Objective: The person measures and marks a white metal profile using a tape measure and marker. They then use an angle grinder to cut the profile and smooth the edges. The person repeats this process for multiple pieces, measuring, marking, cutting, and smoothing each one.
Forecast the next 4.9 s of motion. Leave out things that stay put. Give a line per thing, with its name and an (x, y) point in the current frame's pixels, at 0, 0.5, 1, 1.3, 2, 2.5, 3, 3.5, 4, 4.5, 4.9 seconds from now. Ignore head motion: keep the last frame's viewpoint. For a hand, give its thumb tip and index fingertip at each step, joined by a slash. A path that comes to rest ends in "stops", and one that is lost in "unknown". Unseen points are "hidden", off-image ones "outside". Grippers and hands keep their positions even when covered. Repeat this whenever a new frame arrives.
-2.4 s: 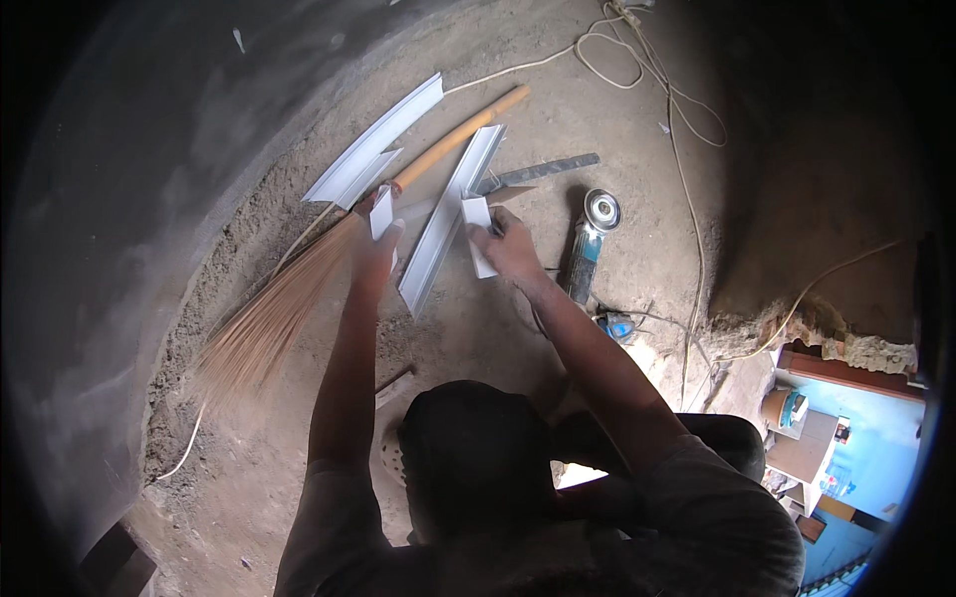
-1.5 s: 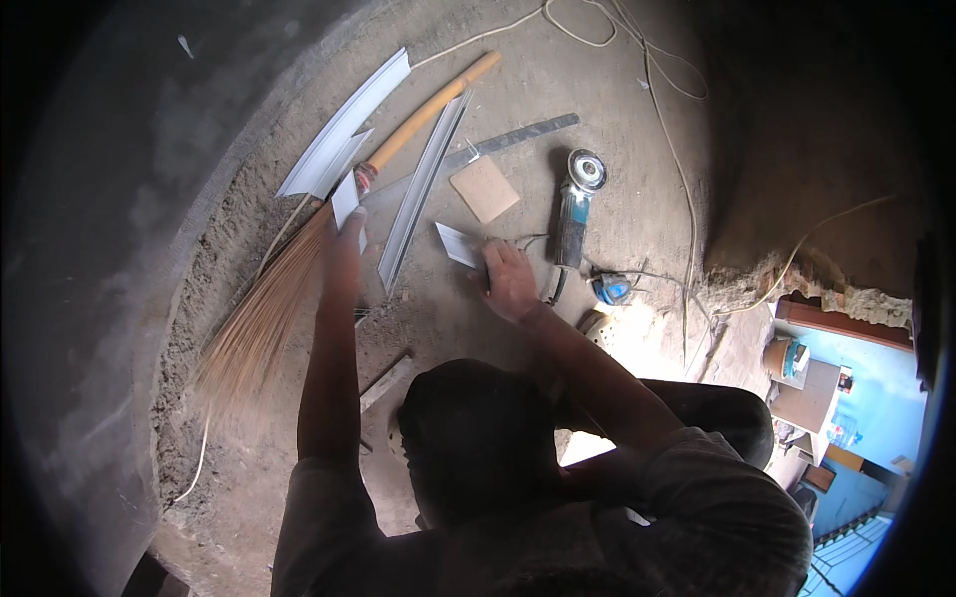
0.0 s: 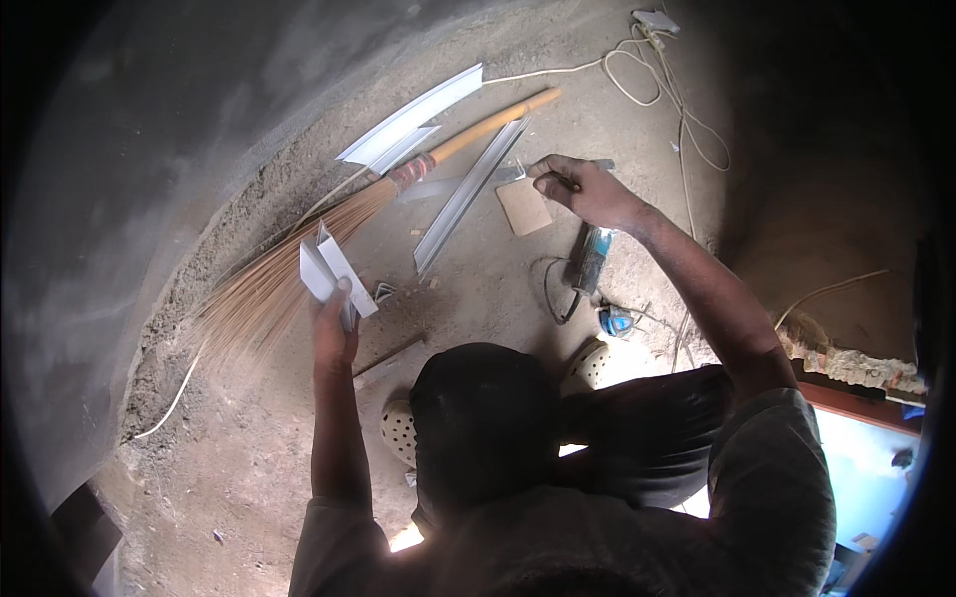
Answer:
short white profile piece: (318, 275) (345, 252) (346, 293) (359, 305) (430, 266) (450, 279) (392, 140) (404, 132) stops
short white profile piece: (347, 273) (379, 255) (382, 294) (393, 308) (460, 279) (479, 296) (408, 161) (419, 141) stops
long white profile strip: (469, 194) (469, 194) (469, 194) (469, 194) (469, 194) (469, 194) (469, 194) (490, 174) (450, 212) (241, 488) (179, 406)
black marker: (562, 179) (623, 323) (548, 279) (530, 286) (604, 290) (595, 296) (614, 315) (620, 310) (615, 282) (481, 251) (502, 241)
left hand: (345, 282)/(339, 262) (377, 267)/(369, 247) (380, 302)/(370, 284) (391, 316)/(381, 296) (452, 290)/(445, 270) (467, 310)/(461, 288) (400, 166)/(385, 142) (442, 252)/(430, 219) (415, 299)/(388, 267) (326, 427)/(310, 431) (210, 323)/(208, 320)
right hand: (540, 187)/(538, 177) (581, 327)/(568, 300) (519, 298)/(507, 273) (511, 309)/(501, 291) (577, 309)/(555, 288) (569, 314)/(547, 295) (584, 336)/(556, 310) (595, 328)/(567, 300) (586, 304)/(556, 279) (463, 277)/(448, 256) (481, 263)/(472, 239)

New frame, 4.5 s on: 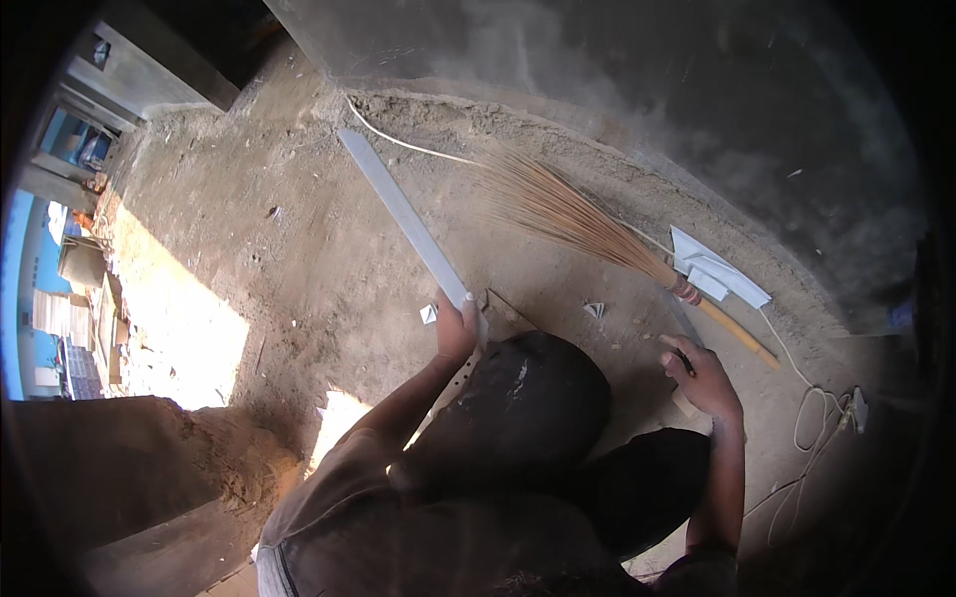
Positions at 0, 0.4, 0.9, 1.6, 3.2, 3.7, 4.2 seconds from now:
long white profile strip: (408, 221) (481, 150) (559, 180) (620, 210) (620, 210) hidden hidden
black marker: (684, 361) (691, 374) (728, 348) (707, 427) hidden hidden hidden
small triangular white offcut: (595, 310) (595, 310) (595, 310) (616, 315) outside outside hidden
left hand: (468, 297)/(450, 284) (530, 168)/(522, 165) (567, 187)/(560, 180) (616, 316)/(615, 315) outside/(661, 579) outside unknown
right hand: (666, 357)/(666, 341) (672, 367)/(678, 354) (737, 357)/(731, 344) (695, 414)/(701, 412) unknown

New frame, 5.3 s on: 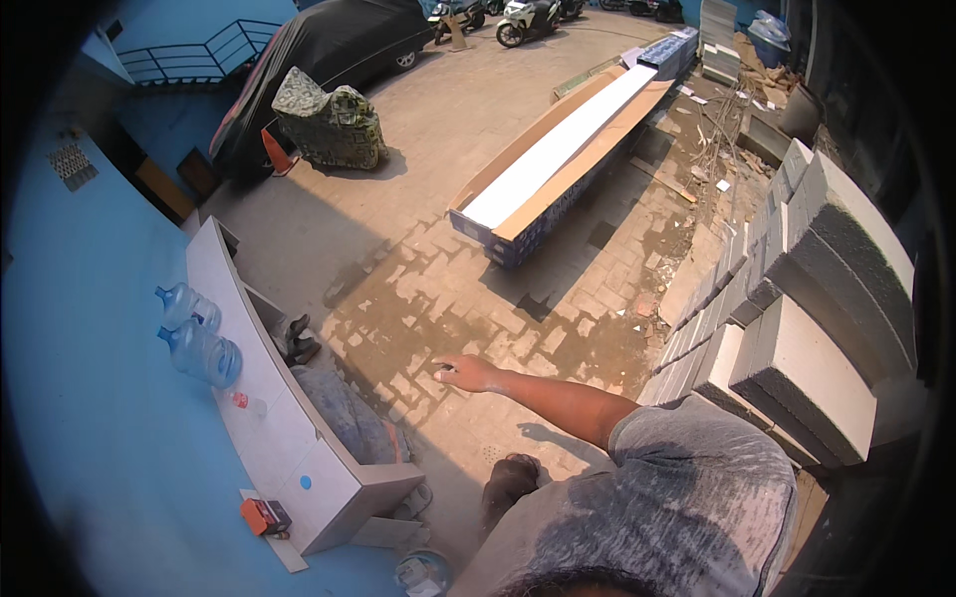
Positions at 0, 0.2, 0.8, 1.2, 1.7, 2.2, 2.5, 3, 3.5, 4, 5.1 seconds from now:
small triangular white offcut: hidden hidden hidden (337, 216) (399, 132) (454, 104) (479, 89) (498, 72) (514, 58) hidden (572, 35)
left hand: (440, 562)/(447, 562) (361, 500)/(368, 502) (340, 296)/(344, 303) (328, 209)/(331, 215) (407, 129)/(407, 134) (457, 101)/(455, 106) (481, 87)/(481, 92) (477, 96)/(473, 101) (517, 56)/(516, 61) (523, 55)/(519, 60) (572, 32)/(570, 36)
right hand: (431, 382)/(433, 366) (496, 357)/(502, 349) (447, 234)/(460, 232) (502, 171)/(505, 177) (501, 160)/(507, 168) (543, 104)/(547, 110) (555, 119)/(557, 125) (569, 136)/(568, 140) (544, 99)/(540, 102) (592, 66)/(592, 69) (620, 44)/(621, 47)

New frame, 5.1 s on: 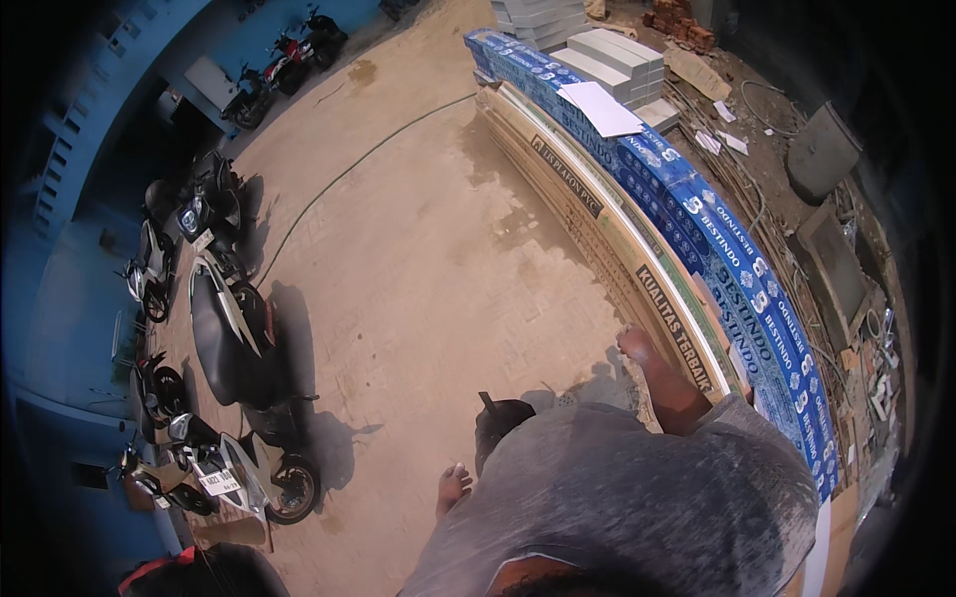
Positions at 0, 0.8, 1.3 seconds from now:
small triangular white offcut: (459, 470) (348, 197) (449, 89)
left hand: (452, 467)/(453, 468) (350, 190)/(352, 194) (449, 87)/(449, 92)
right hand: (609, 343)/(611, 345) (544, 230)/(547, 237) (453, 83)/(457, 83)

